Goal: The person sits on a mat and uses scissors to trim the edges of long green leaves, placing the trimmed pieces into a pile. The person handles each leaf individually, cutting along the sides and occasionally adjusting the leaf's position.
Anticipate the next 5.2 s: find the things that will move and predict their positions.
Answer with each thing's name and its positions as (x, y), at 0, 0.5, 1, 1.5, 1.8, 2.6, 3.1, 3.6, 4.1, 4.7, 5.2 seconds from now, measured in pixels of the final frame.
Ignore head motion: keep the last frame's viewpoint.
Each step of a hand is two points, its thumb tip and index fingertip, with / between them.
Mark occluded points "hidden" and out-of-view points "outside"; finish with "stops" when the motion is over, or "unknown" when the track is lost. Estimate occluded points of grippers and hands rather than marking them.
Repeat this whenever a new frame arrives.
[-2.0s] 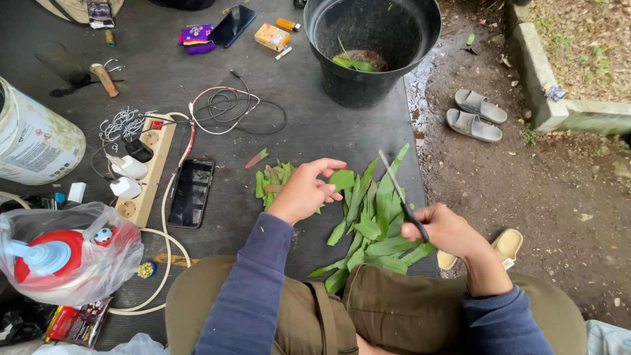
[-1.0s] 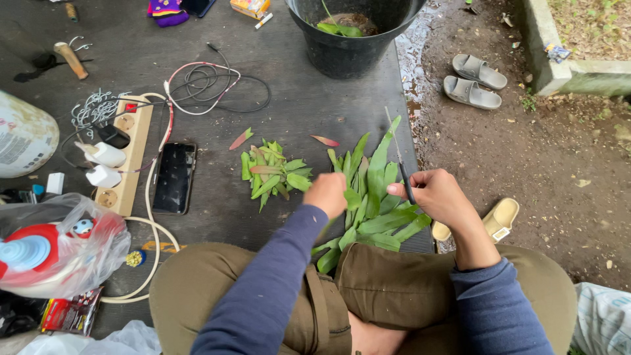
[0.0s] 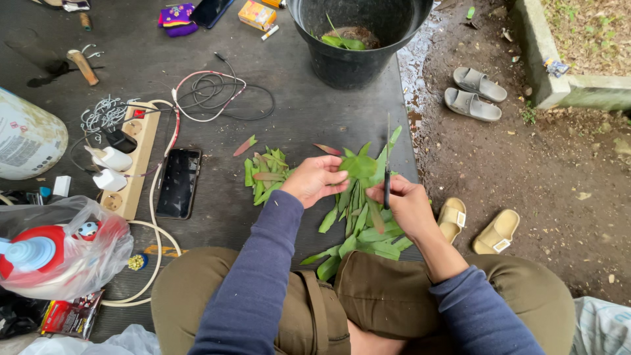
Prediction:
black-handled scissors: (387, 173) (405, 157) (399, 173) (377, 197) (371, 192) (399, 165) (390, 172) (391, 172) (383, 189) (375, 190) (384, 184)
long green leaf with reddish tip: (375, 209) (371, 174) (343, 162) (334, 140) (334, 141) (350, 151) (355, 161) (355, 162) (349, 147) (337, 145) (294, 127)
left hand: (343, 173)/(347, 166) (330, 166)/(343, 146) (345, 171)/(345, 168) (333, 155)/(339, 152) (333, 156)/(338, 153) (347, 155)/(349, 155) (351, 154)/(356, 155) (350, 152)/(354, 152) (350, 160)/(355, 155) (336, 158)/(334, 149) (294, 139)/(296, 133)
right hand: (370, 194)/(372, 192) (380, 185)/(381, 185) (378, 199)/(381, 199) (366, 220)/(386, 215) (366, 222)/(391, 221) (374, 194)/(372, 195) (373, 208)/(372, 203) (372, 207)/(370, 200) (369, 206)/(381, 204) (374, 222)/(392, 224) (376, 214)/(385, 209)

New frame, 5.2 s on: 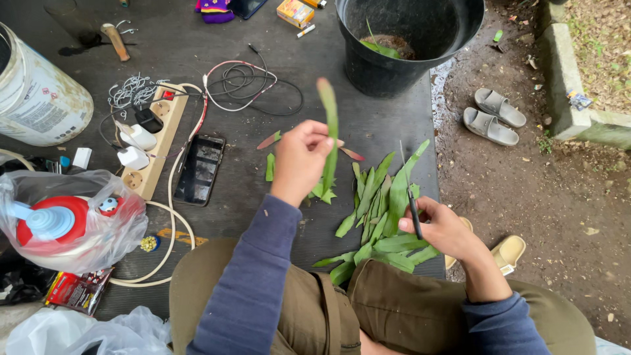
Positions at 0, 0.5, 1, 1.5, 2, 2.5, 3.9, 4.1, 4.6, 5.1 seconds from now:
black-handled scissors: (410, 195) (404, 206) (430, 181) (418, 185) (418, 185) (416, 201) (404, 211) (404, 211) (404, 202) (401, 198)
long green leaf with reddish tip: (331, 128) (383, 153) (387, 158) (390, 166) (384, 168) (391, 161) (381, 149) (381, 149) (382, 152) (385, 140)
left hand: (330, 140)/(332, 134) (377, 166)/(378, 162) (386, 162)/(387, 163) (387, 163)/(389, 162) (383, 159)/(381, 157) (390, 177)/(390, 171) (374, 169)/(381, 157) (375, 170)/(382, 157) (376, 165)/(377, 152) (381, 169)/(374, 157)
right hand: (399, 225)/(407, 221) (398, 236)/(413, 236) (407, 206)/(403, 201) (390, 218)/(394, 213) (390, 218)/(392, 211) (391, 219)/(398, 219) (401, 241)/(417, 246) (401, 240)/(417, 246) (400, 236)/(423, 242) (395, 228)/(415, 230)

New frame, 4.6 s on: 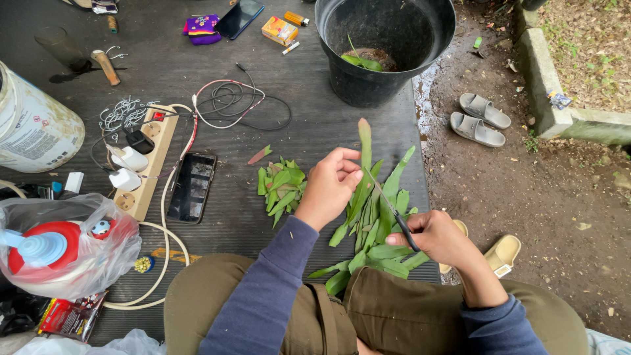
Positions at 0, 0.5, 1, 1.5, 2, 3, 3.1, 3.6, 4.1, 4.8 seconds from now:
black-handled scissors: (391, 207) (388, 203) (387, 208) (393, 213) (393, 213) (395, 212) (396, 213) (395, 218) (395, 223) (397, 223)
long green leaf with reddish tip: (366, 160) (367, 148) (359, 160) (364, 154) (368, 153) (365, 160) (365, 162) (361, 189) (363, 202) (361, 205)
left hand: (360, 172)/(361, 159) (365, 176)/(358, 165) (359, 167)/(359, 162) (361, 172)/(367, 163) (363, 174)/(368, 165) (360, 179)/(365, 143) (363, 179)/(375, 153) (363, 182)/(371, 163) (369, 199)/(380, 181) (368, 202)/(373, 190)
right hand: (390, 241)/(413, 245) (384, 233)/(404, 233) (381, 237)/(397, 229) (391, 244)/(402, 249) (390, 242)/(407, 249) (392, 243)/(409, 251) (393, 244)/(404, 251) (398, 253)/(405, 256) (399, 258)/(408, 258) (401, 256)/(410, 258)

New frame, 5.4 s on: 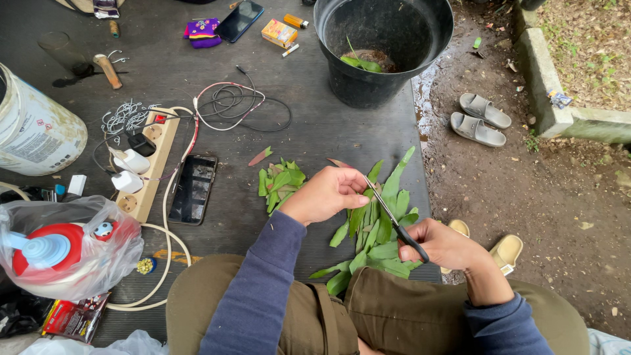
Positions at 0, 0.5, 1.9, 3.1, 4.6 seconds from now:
black-handled scissors: (395, 222) (399, 209) (432, 192) (470, 168) (465, 169)
long green leaf with reddish tip: (359, 205) (320, 185) hidden hidden hidden
small red-tipped leaf piece: (338, 163) (338, 163) (338, 163) (338, 163) (373, 162)
long green leaf: hidden hidden (354, 208) (426, 208) (429, 202)
left hand: (366, 202)/(372, 190) (322, 179)/(324, 171) (340, 229)/(335, 226) (347, 179)/(343, 175) (362, 177)/(362, 172)
right hand: (400, 255)/(412, 261) (397, 239)/(412, 248) (414, 197)/(414, 207) (433, 184)/(432, 193) (432, 185)/(431, 193)

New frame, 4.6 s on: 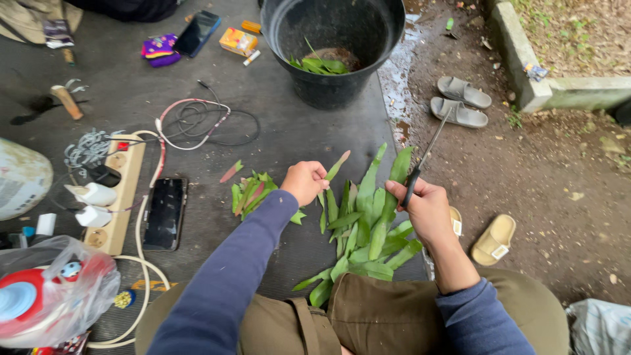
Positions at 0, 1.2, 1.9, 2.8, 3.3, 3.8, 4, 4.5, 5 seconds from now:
black-handled scissors: (420, 166) (396, 177) (386, 177) (383, 180) (380, 178) (380, 176) (381, 177) (379, 177) (370, 182)
small red-tipped leaf piece: (337, 166) (262, 193) (262, 193) hidden hidden hidden hidden hidden hidden
long green leaf: (389, 202) (377, 203) (377, 208) (376, 210) (373, 209) (374, 205) (376, 204) (376, 202) (358, 223)
narrow pale leaf tip: (321, 197) hidden (317, 200) (308, 186) (258, 204) hidden hidden hidden hidden
blunt green leaf strip: hidden (339, 219) (339, 219) (339, 219) (339, 219) (339, 219) (339, 219) (336, 211) (317, 201)
left hand: (328, 182)/(327, 177) (293, 214)/(296, 202) (316, 215)/(317, 208) (313, 191)/(311, 193) (259, 199)/(258, 195) (305, 204)/(311, 194) (328, 197)/(332, 192) (310, 196)/(319, 194) (300, 191)/(306, 184)
right hand: (390, 186)/(391, 193) (375, 196)/(374, 195) (372, 201)/(376, 205) (370, 201)/(376, 207) (369, 201)/(378, 210) (369, 201)/(372, 201) (370, 201)/(374, 201) (369, 201)/(372, 200) (373, 204)/(377, 206)

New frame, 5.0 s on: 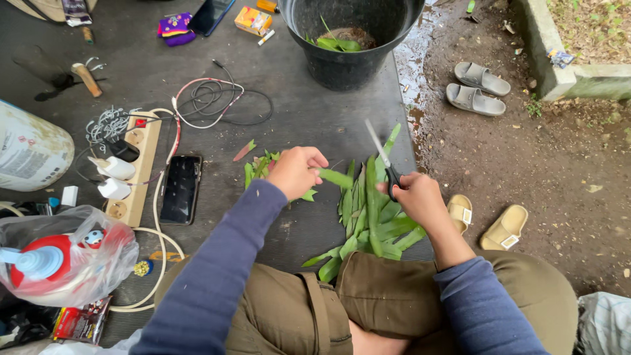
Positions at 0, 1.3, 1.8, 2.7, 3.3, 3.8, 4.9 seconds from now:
black-handled scissors: (386, 165) (396, 159) (402, 159) (402, 157) (405, 156) stops
slender green leaf piece: hidden hidden hidden (330, 175) (304, 181) (297, 175) (297, 175)
left hand: (316, 171)/(323, 165) (343, 180)/(344, 177) (262, 170)/(263, 164) (307, 175)/(309, 174) (299, 177)/(297, 166) (358, 197)/(361, 185) (350, 184)/(347, 178)
right hand: (389, 187)/(393, 189) (375, 180)/(378, 191) (380, 174)/(380, 184) (383, 173)/(384, 181) (386, 170)/(388, 179) stops

